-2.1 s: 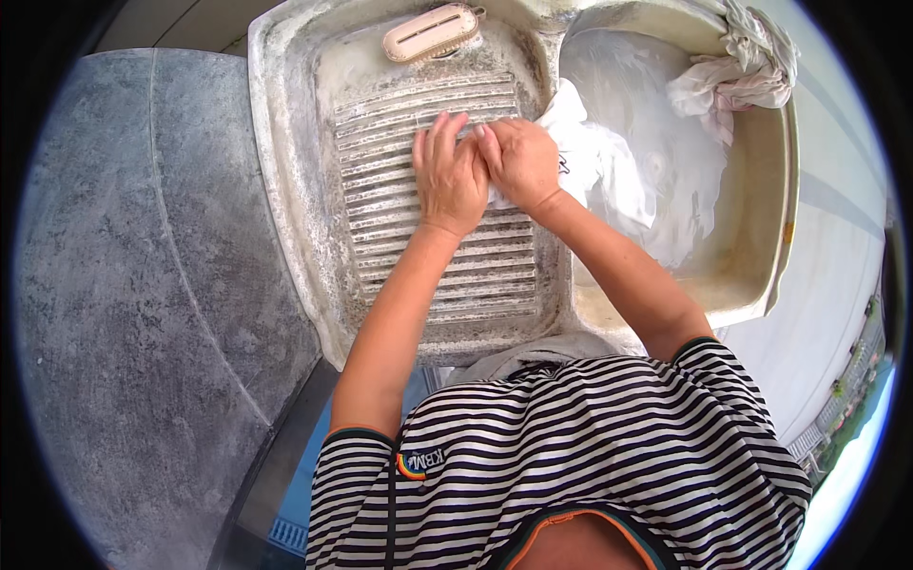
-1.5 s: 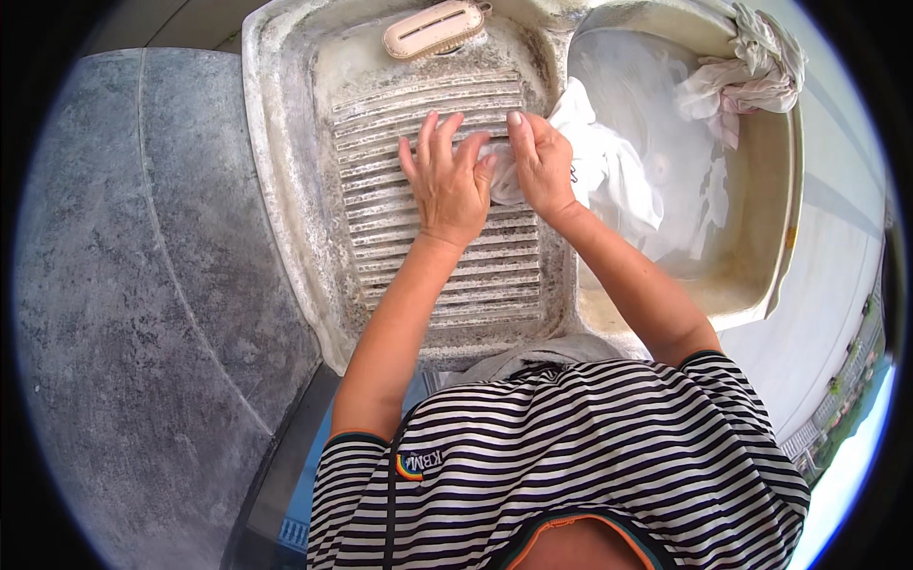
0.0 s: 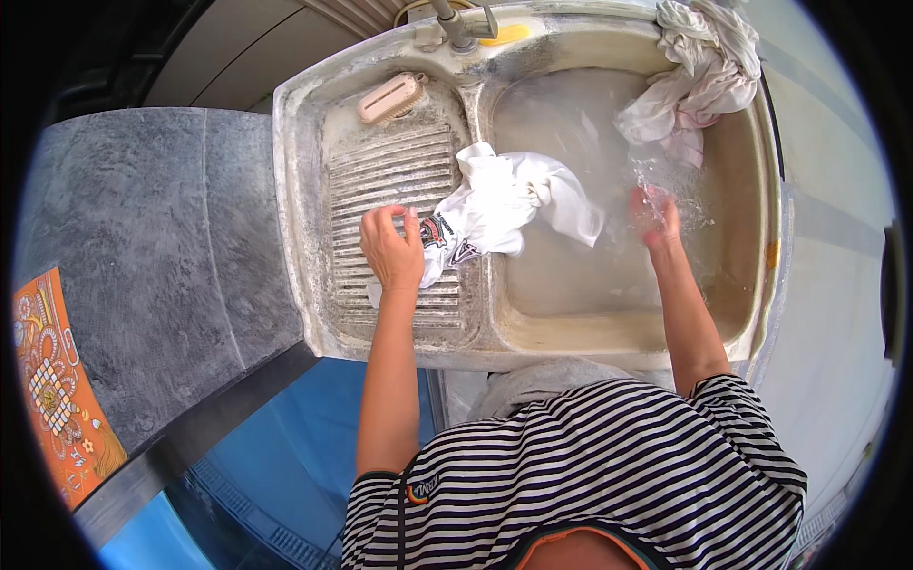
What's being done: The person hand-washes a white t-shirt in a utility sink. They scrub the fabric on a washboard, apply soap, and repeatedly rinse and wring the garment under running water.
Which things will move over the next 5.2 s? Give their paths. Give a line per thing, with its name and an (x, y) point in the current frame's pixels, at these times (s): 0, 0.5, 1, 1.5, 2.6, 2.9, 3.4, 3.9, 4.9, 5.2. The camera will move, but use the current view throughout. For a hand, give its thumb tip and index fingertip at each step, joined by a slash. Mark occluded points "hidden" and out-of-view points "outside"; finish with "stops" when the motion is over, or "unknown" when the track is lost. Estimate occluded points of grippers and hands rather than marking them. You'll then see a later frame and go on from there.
white t-shirt with printed logos: (492, 207) (497, 203) (503, 189) (475, 220) (439, 194) (436, 209) (423, 228) (423, 215) (391, 227) (373, 232)
left hand: (413, 212)/(399, 211) (444, 248)/(419, 226) (411, 203)/(400, 194) (432, 235)/(415, 205) (414, 262)/(398, 244) (425, 263)/(414, 245) (341, 305)/(336, 289) (460, 295)/(451, 275) (388, 336)/(381, 331) (309, 280)/(306, 277)
right hand: (660, 190)/(647, 187) (641, 157)/(630, 155) (462, 202)/(444, 200) (512, 174)/(521, 173) (535, 239)/(526, 228) (589, 258)/(587, 251) (505, 272)/(498, 266) (540, 197)/(543, 191) (484, 198)/(488, 187) (491, 98)/(497, 102)

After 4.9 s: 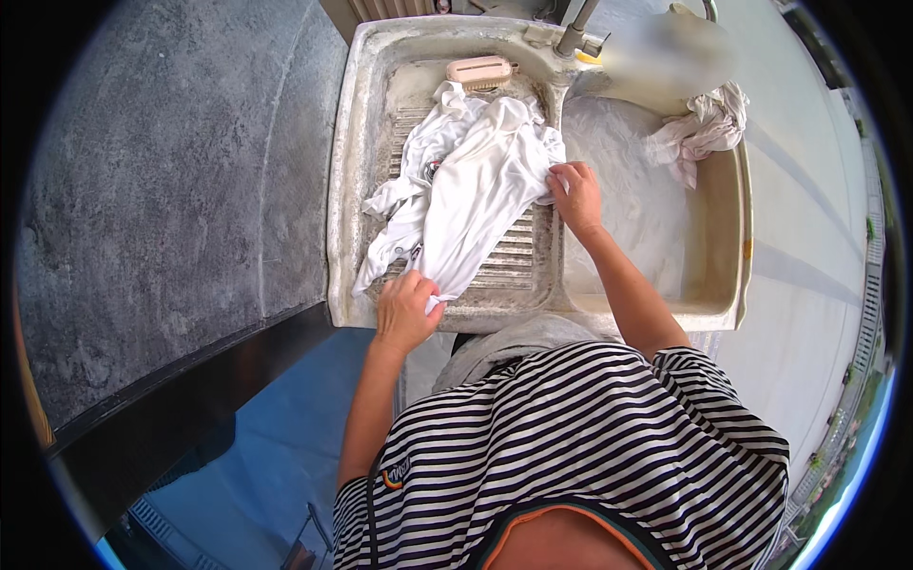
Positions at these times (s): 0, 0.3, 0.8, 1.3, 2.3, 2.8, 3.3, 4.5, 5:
white t-shirt with printed logos: (464, 185) (461, 179) (470, 68) (470, 199) (469, 192) (468, 194) (462, 176) hidden (457, 180)
yellow soap bar: (586, 57) (586, 57) (586, 57) (586, 57) (595, 57) (593, 74) (480, 199) hidden hidden
left hand: (437, 302)/(433, 294) (375, 215)/(363, 215) (194, 125)/(177, 139) (420, 291)/(409, 263) (461, 236)/(422, 200) stops
right hand: (551, 178)/(554, 170) (585, 98)/(582, 104) unknown

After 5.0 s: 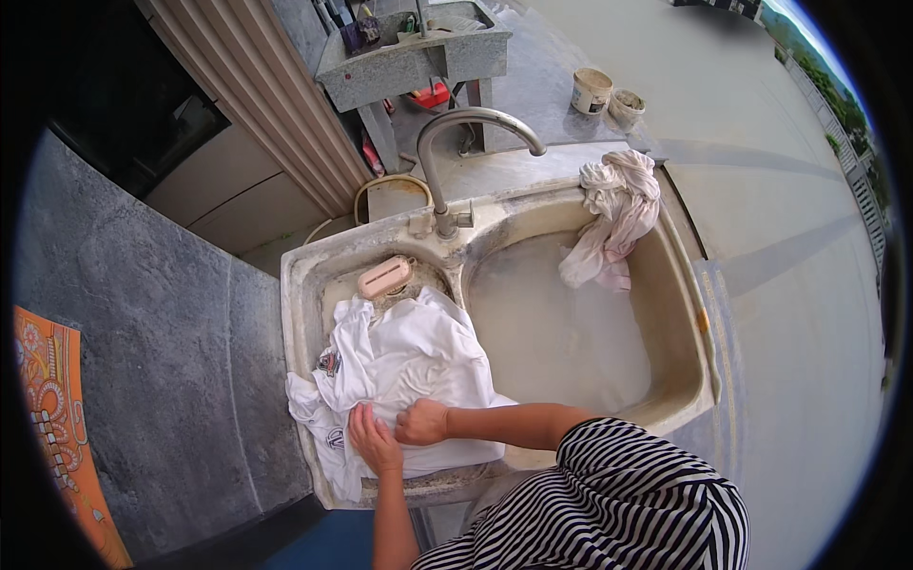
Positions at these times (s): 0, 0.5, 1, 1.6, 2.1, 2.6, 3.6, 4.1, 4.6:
white t-shirt with printed logos: (399, 378) (395, 387) (397, 390) (393, 390) (396, 388) (399, 394) (381, 398) (384, 394) (391, 403)
left hand: (381, 418)/(369, 405) (369, 421)/(361, 407) (382, 415)/(368, 402) (385, 474)/(372, 463) (360, 486)/(364, 480) (445, 473)/(429, 455) (412, 473)/(397, 461) (413, 459)/(398, 445) (425, 494)/(422, 489)
right hand: (404, 438)/(414, 429) (399, 448)/(409, 444) (421, 449)/(435, 441) (361, 452)/(375, 445) (408, 457)/(423, 449) (418, 446)/(434, 439) (410, 422)/(428, 419) (402, 426)/(418, 423) (400, 434)/(417, 433)

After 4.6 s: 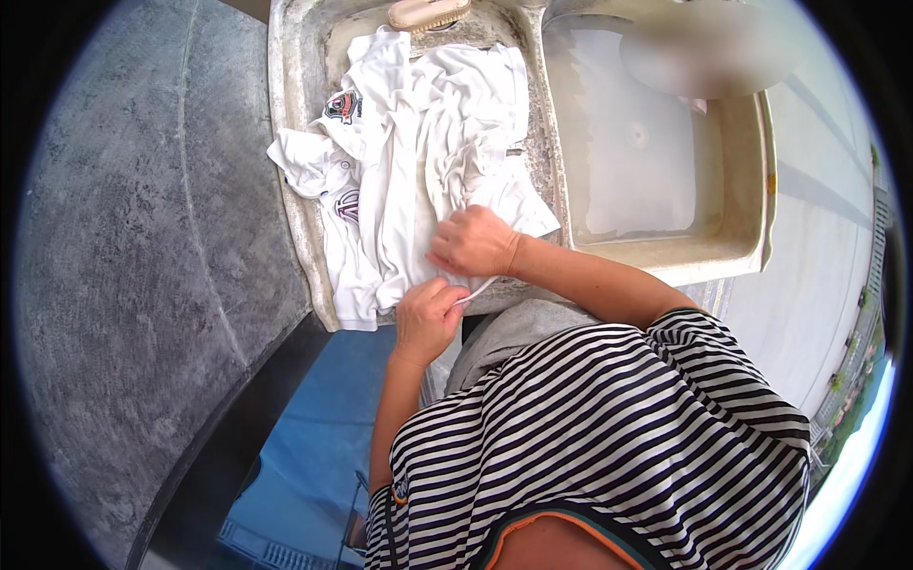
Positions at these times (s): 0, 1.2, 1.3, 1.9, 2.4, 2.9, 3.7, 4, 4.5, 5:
white t-shirt with printed logos: (421, 171) (419, 204) (419, 187) (427, 169) (423, 178) (423, 173) (433, 189) (448, 195) stops
yellow soap bar: hidden hidden hidden hidden hidden hidden hidden (491, 134) (449, 106) (409, 83)
left hand: (466, 302)/(462, 295) (463, 296)/(462, 287) (465, 292)/(458, 276) (489, 262)/(487, 260) (485, 268)/(480, 262) (440, 228)/(428, 225) (373, 155)/(343, 132) (408, 257)/(402, 250) (419, 266)/(413, 261) (420, 264)/(414, 257)
right hand: (436, 215)/(460, 213) (385, 184)/(409, 177) (410, 94)/(434, 95) (465, 62)/(486, 73) (469, 75)/(491, 85) (466, 73)/(488, 81) (448, 170)/(471, 171) (430, 73)/(449, 73) (467, 110)/(481, 109) (403, 96)/(402, 75)

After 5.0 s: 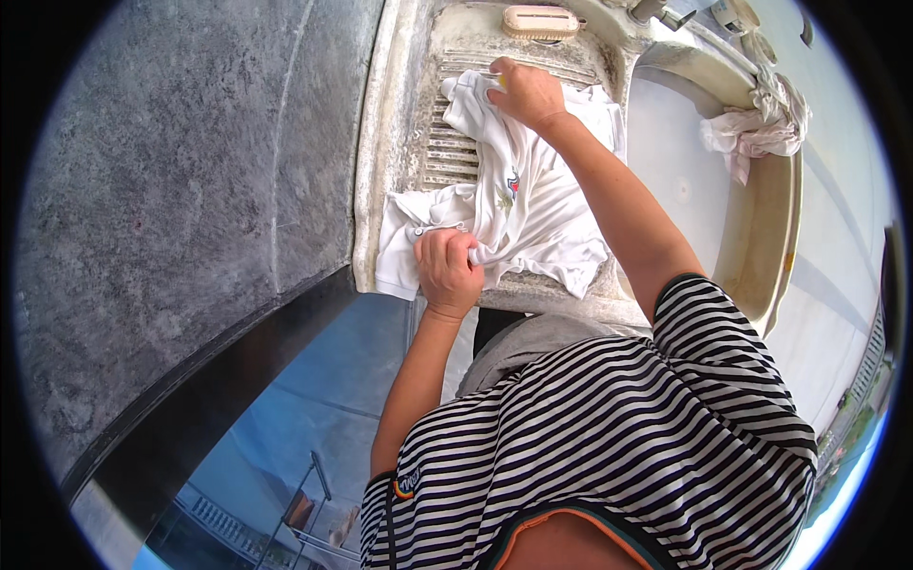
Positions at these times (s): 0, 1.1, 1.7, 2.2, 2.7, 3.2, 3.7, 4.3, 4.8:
white t-shirt with printed logos: (514, 192) (531, 195) (535, 191) (532, 188) (534, 187) (523, 184) (505, 193) (556, 170) (536, 175)
yellow soap bar: (502, 81) hidden hidden hidden hidden hidden hidden (621, 117) hidden
left hand: (470, 250)/(470, 240) (495, 270)/(474, 268) (493, 268)/(478, 263) (496, 267)/(485, 256) (494, 269)/(479, 256) (392, 177)/(398, 183) (421, 275)/(387, 251) (513, 205)/(469, 137) (487, 165)/(482, 123)
right hand: (493, 91)/(497, 72) (529, 149)/(540, 142) (560, 114)/(579, 127) (536, 67)/(551, 83) (550, 75)/(567, 90) (585, 54)/(595, 74) (538, 128)/(563, 135) (645, 52)/(631, 96) (558, 82)/(573, 104)

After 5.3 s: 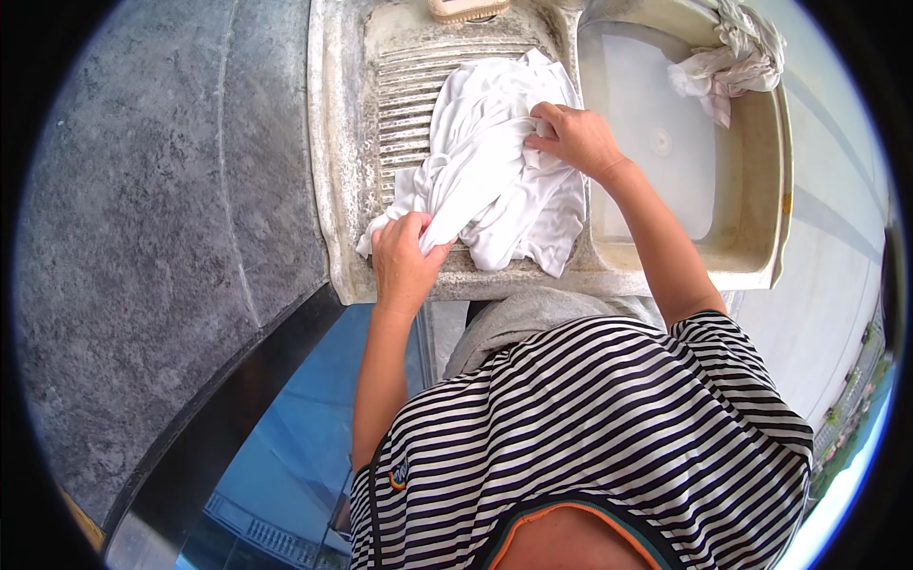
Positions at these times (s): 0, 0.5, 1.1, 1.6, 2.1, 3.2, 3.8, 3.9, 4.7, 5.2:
white t-shirt with printed logos: (496, 168) (505, 180) (486, 184) (489, 160) (496, 163) (486, 157) (493, 146) (469, 132) (455, 148) (457, 151)
left hand: (449, 238)/(428, 225) (494, 247)/(490, 225) (428, 292)/(421, 292) (408, 243)/(396, 218) (452, 231)/(430, 199) (371, 188)/(373, 190) (406, 121)/(382, 117) (366, 83)/(344, 81) (416, 212)/(396, 201) (414, 207)/(396, 200)
right hand: (530, 136)/(539, 116) (433, 150)/(462, 139) (456, 142)/(481, 143) (471, 85)/(495, 93) (476, 63)/(507, 65) (432, 158)/(455, 157) (525, 221)/(534, 201) (540, 178)/(541, 164) (433, 101)/(447, 93) (410, 122)/(408, 83)

